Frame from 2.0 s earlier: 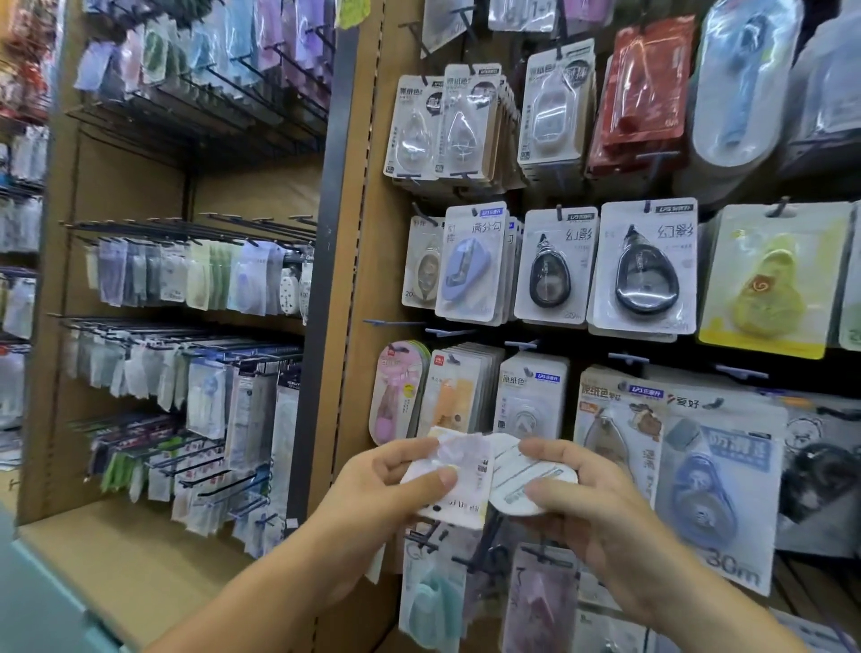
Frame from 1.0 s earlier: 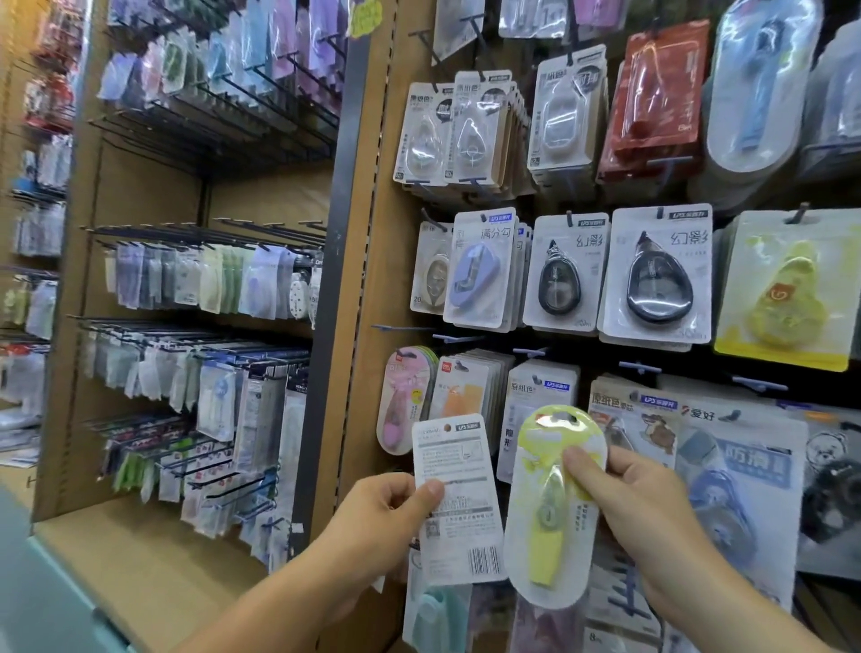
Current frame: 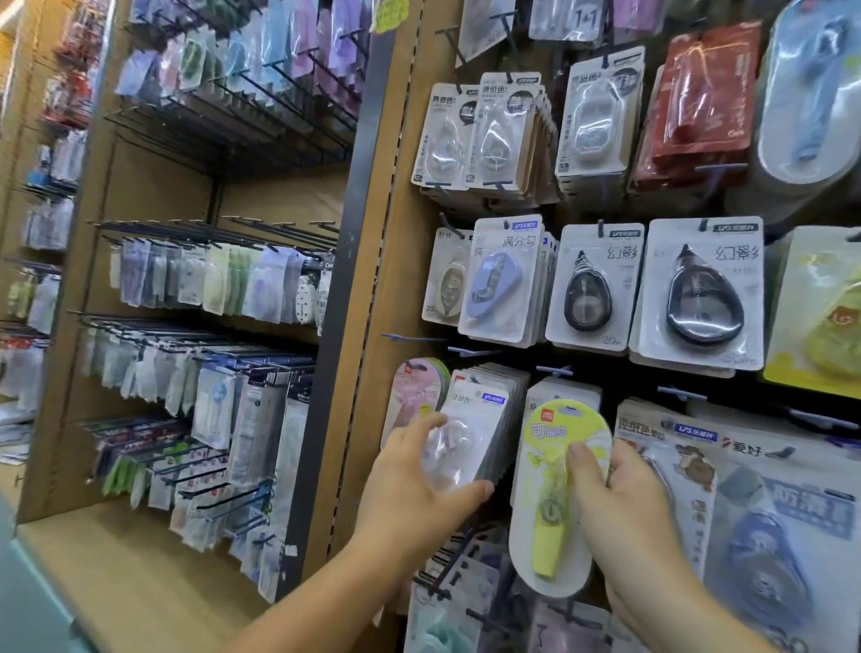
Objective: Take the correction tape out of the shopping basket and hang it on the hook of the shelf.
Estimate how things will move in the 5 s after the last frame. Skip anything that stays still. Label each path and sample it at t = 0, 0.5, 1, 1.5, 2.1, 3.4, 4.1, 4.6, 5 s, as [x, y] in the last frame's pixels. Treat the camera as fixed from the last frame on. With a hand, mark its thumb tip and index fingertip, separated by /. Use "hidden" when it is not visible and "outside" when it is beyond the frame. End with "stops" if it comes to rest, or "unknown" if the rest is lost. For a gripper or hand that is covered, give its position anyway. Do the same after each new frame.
white correction tape pack with blue label: [460, 438] [469, 428] [475, 433] [467, 431] [485, 442] [562, 437] stops
yellow correction tape in oval pack: [556, 498] [577, 492] [600, 491] [595, 495] [630, 497] [485, 461] [404, 407] [399, 403] [410, 408]
left hand: [492, 482]/[454, 416] [502, 469]/[468, 378] [506, 468]/[478, 364] [500, 462]/[445, 387] [517, 492]/[475, 402] [494, 478]/[475, 410] [408, 425]/[392, 382] [400, 404]/[387, 374] [404, 406]/[392, 381]
right hand: [575, 439]/[562, 445] [597, 439]/[577, 443] [622, 440]/[603, 445] [614, 439]/[595, 444] [647, 439]/[627, 454] [503, 431]/[490, 426] [452, 386]/[450, 382] [442, 409]/[449, 380] [442, 426]/[456, 375]

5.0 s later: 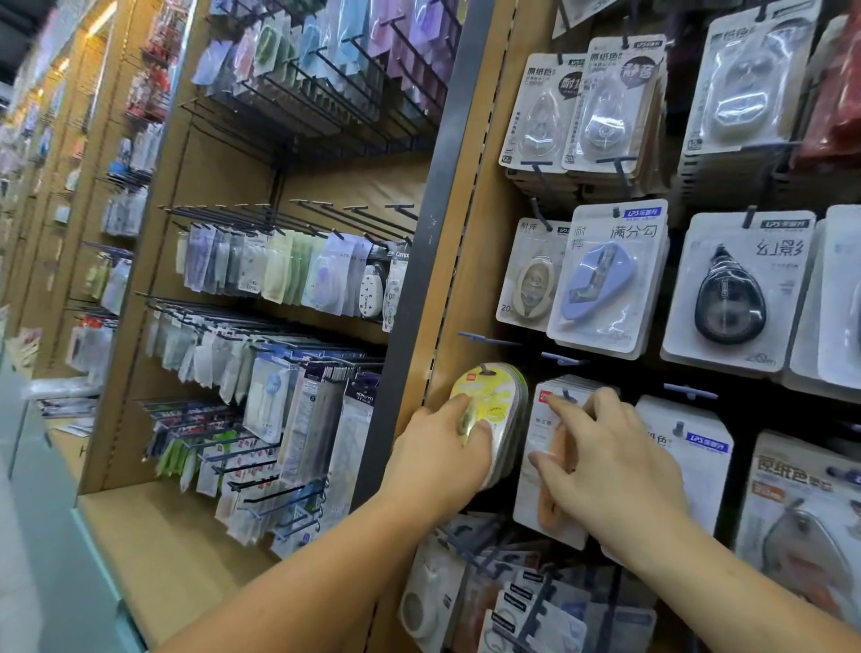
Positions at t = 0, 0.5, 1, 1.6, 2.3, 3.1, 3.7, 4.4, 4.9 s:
left hand: [482, 417]/[465, 387] [489, 457]/[473, 397] [499, 604]/[500, 544] outside outside outside outside outside outside/[537, 640]
right hand: [528, 445]/[544, 385] [548, 485]/[569, 429] outside/[591, 587] outside outside outside outside outside outside/[700, 581]

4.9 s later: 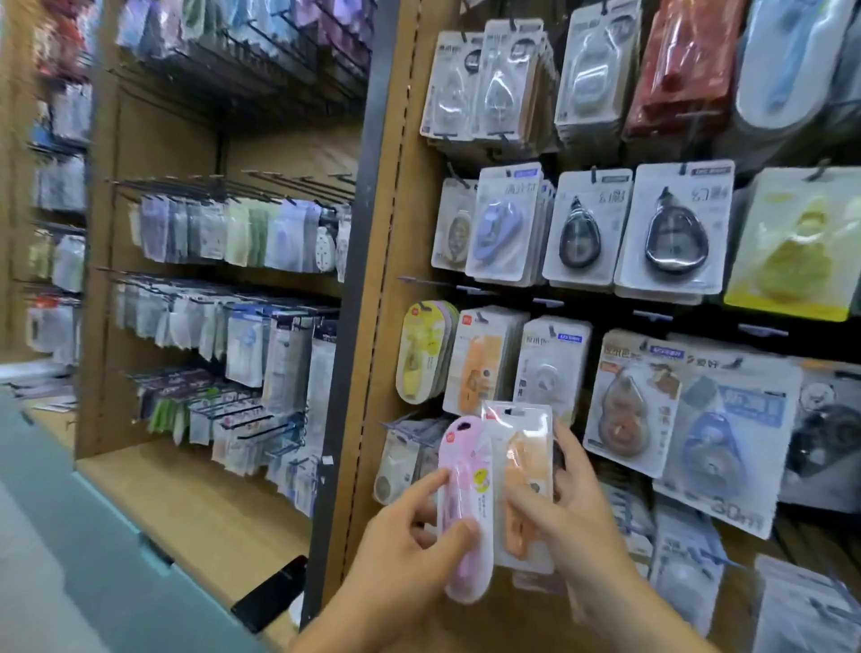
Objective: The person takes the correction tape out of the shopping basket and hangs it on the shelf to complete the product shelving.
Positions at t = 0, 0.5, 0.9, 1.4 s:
pink correction tape in oval pack: [465, 506] [411, 370] [403, 364] [412, 342]
orange correction tape on white card: [519, 486] [476, 361] [471, 366] [477, 362]
left hand: [473, 522]/[452, 465] [418, 384]/[405, 345] [411, 377]/[397, 343] [419, 356]/[403, 320]
right hand: [504, 475]/[541, 412] [464, 348]/[498, 299] [450, 355]/[499, 307] [463, 359]/[507, 314]

